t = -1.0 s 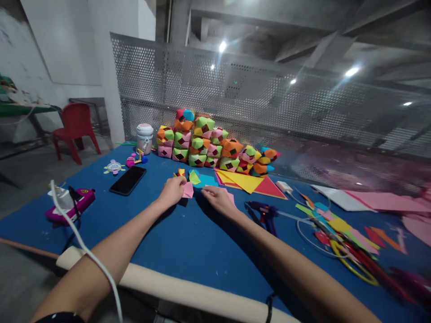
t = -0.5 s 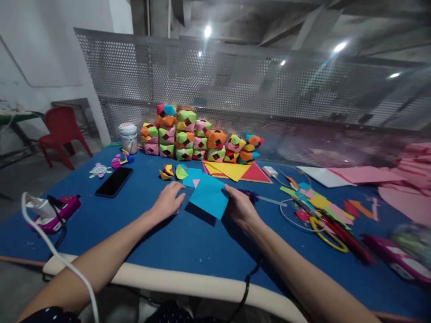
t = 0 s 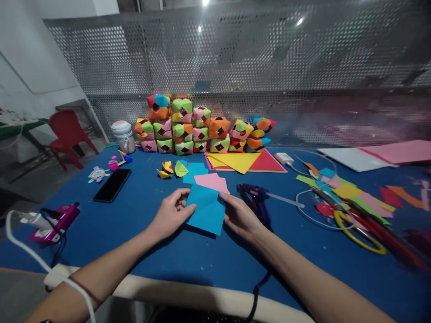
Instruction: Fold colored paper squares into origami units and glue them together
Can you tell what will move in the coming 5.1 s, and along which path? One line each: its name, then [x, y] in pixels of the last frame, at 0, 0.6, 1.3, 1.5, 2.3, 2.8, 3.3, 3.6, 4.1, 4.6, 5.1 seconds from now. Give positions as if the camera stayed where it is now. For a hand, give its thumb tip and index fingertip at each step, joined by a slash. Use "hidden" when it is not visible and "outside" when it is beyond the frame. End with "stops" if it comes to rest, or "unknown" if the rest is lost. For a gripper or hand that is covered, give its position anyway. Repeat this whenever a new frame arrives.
blue paper square: [206, 209] [216, 234] [219, 228] [219, 229] [218, 233] [220, 235] [220, 235] [220, 234] [221, 234] [221, 234] [224, 235]
left hand: [193, 204]/[193, 195] [202, 230]/[217, 221] [202, 219]/[208, 216] [202, 219]/[207, 215] [202, 224]/[204, 228] [200, 225]/[205, 230] [199, 226]/[205, 230] [199, 225]/[205, 229] [211, 227]/[211, 227] [205, 221]/[205, 226] [221, 242]/[219, 247]
right hand: [219, 194]/[212, 193] [225, 224]/[216, 218] [225, 217]/[222, 218] [229, 222]/[225, 223] [230, 239]/[226, 244] [234, 242]/[230, 245] [237, 247]/[229, 247] [237, 245]/[232, 248] [237, 246]/[231, 247] [240, 249]/[230, 248] [241, 246]/[232, 246]

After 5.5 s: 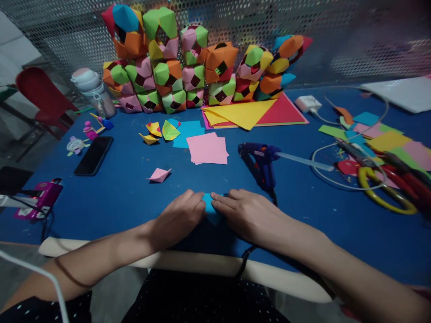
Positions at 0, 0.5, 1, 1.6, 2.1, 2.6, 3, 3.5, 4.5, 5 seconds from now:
blue paper square: [209, 205] [215, 206] [219, 209] [213, 213] [209, 202] [209, 191] [208, 177] [212, 181] [211, 194] [210, 201]
left hand: [203, 212]/[202, 211] [202, 212]/[189, 205] [209, 214]/[215, 204] [210, 202]/[212, 206] [190, 192]/[187, 201] [200, 177]/[203, 175] [196, 175]/[198, 172] [199, 184]/[203, 173] [192, 189]/[200, 185] [188, 190]/[192, 195]
right hand: [228, 211]/[214, 207] [246, 201]/[250, 206] [240, 202]/[229, 196] [220, 202]/[219, 205] [227, 198]/[230, 210] [230, 172]/[220, 178] [219, 176]/[219, 183] [217, 180]/[232, 191] [222, 187]/[219, 185] [226, 196]/[225, 202]

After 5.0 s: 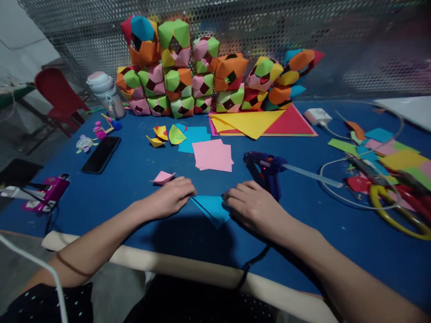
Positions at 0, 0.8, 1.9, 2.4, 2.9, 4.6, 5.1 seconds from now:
blue paper square: [213, 207] [212, 209] [207, 208] [215, 209] [217, 207] [214, 186] [208, 185]
left hand: [191, 195]/[195, 200] [189, 196]/[195, 201] [197, 197]/[202, 197] [203, 210]/[198, 211] [197, 205]/[188, 208] unknown
right hand: [229, 204]/[228, 210] [227, 213]/[228, 217] [218, 207]/[210, 203] [232, 205]/[230, 203] [254, 212]/[242, 198] [220, 190]/[222, 161] [223, 186]/[223, 154]

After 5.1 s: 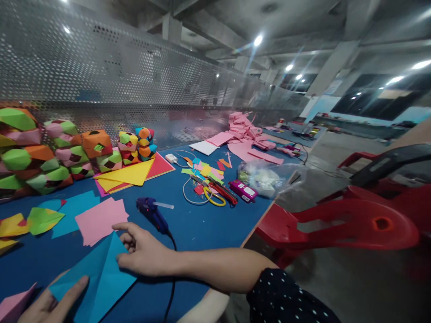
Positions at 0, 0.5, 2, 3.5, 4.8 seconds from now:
blue paper square: [98, 278] [90, 285] [100, 295] [101, 313] [103, 314]
right hand: [118, 264]/[109, 228] [108, 269]/[97, 244] [100, 272]/[103, 262] [106, 281]/[110, 283] [105, 287]/[108, 292]

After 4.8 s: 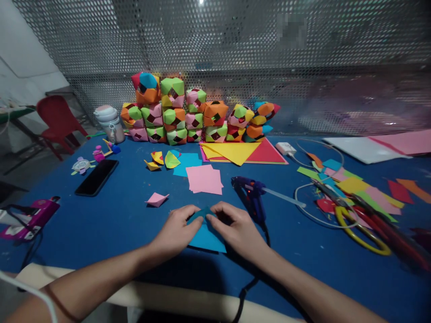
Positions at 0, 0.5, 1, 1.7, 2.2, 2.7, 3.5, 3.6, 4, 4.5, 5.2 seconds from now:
blue paper square: [206, 231] [204, 232] [203, 235] [204, 231] [203, 229] [205, 229] [205, 235] [204, 236] [204, 239] [204, 239] [204, 226]
left hand: [203, 217]/[206, 222] [198, 221]/[207, 225] [194, 225]/[207, 226] [199, 222]/[209, 222] [191, 222]/[205, 219] [203, 217]/[209, 217] [205, 225]/[211, 223] [204, 222]/[209, 225] [205, 222]/[207, 230] [204, 221]/[205, 232] [196, 215]/[199, 221]
right hand: [210, 216]/[212, 221] [214, 220]/[203, 221] [215, 228]/[202, 225] [211, 221]/[206, 219] [213, 221]/[207, 222] [213, 219]/[208, 220] [212, 223]/[207, 224] [212, 223]/[207, 218] [212, 225]/[207, 220] [211, 226]/[204, 222] [210, 217]/[209, 212]

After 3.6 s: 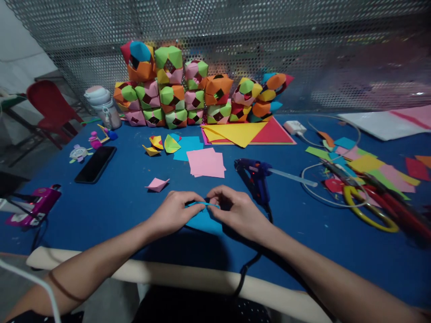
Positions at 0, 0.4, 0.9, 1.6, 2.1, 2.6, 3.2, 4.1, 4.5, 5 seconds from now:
blue paper square: [204, 219] [204, 222] [204, 221] [204, 209] [202, 210] [202, 214] [205, 211] [210, 212] [208, 207] [205, 214]
left hand: [204, 205]/[209, 208] [205, 205]/[207, 213] [204, 205]/[205, 214] [195, 198]/[199, 204] [203, 196]/[205, 201] [206, 198]/[207, 209] [203, 208]/[213, 202] [208, 210]/[212, 197] [200, 194]/[206, 197] [203, 202]/[209, 200]
right hand: [212, 206]/[207, 201] [212, 208]/[207, 203] [211, 209]/[204, 205] [210, 200]/[209, 195] [212, 197]/[209, 196] [213, 199]/[210, 202] [214, 198]/[210, 202] [217, 197]/[216, 201] [216, 197]/[214, 201] [214, 204]/[210, 204]

